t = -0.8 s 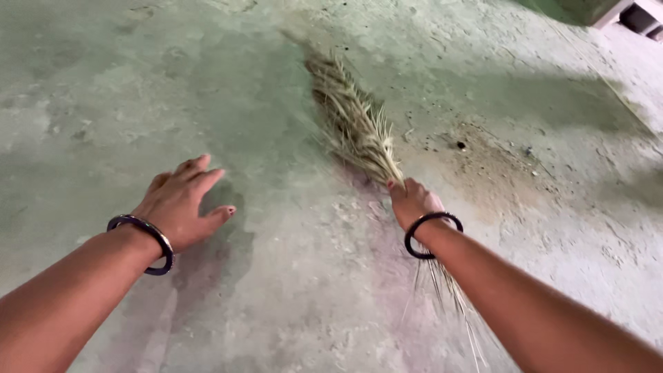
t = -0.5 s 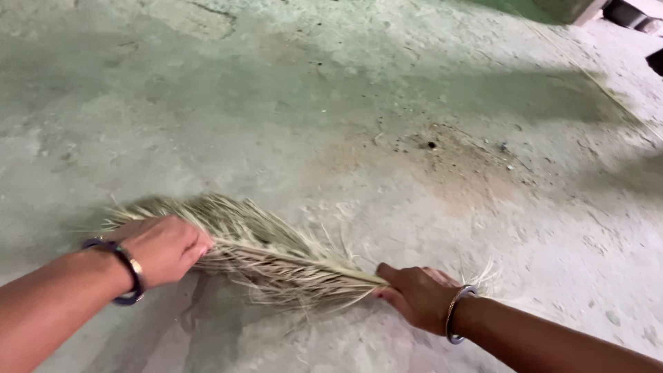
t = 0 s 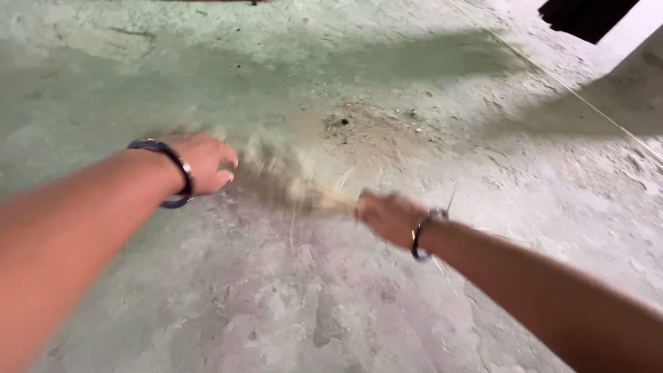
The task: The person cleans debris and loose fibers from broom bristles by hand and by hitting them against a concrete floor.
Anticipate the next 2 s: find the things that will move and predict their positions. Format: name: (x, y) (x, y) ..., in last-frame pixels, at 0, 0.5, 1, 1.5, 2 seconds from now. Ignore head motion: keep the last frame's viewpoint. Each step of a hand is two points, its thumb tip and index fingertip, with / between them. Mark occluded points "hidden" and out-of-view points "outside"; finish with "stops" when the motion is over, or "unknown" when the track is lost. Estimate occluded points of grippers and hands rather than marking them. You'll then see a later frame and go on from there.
dried palm-frond hand broom: (280, 181) (310, 145) (342, 151) (370, 158) (469, 275)
left hand: (229, 183)/(232, 168) (250, 202)/(252, 193) (253, 210)/(256, 201) (286, 220)/(288, 209) (296, 224)/(298, 215)
right hand: (364, 218)/(370, 218) (362, 189)/(372, 197) (389, 209)/(398, 211) (420, 215)/(430, 225) (395, 220)/(385, 226)

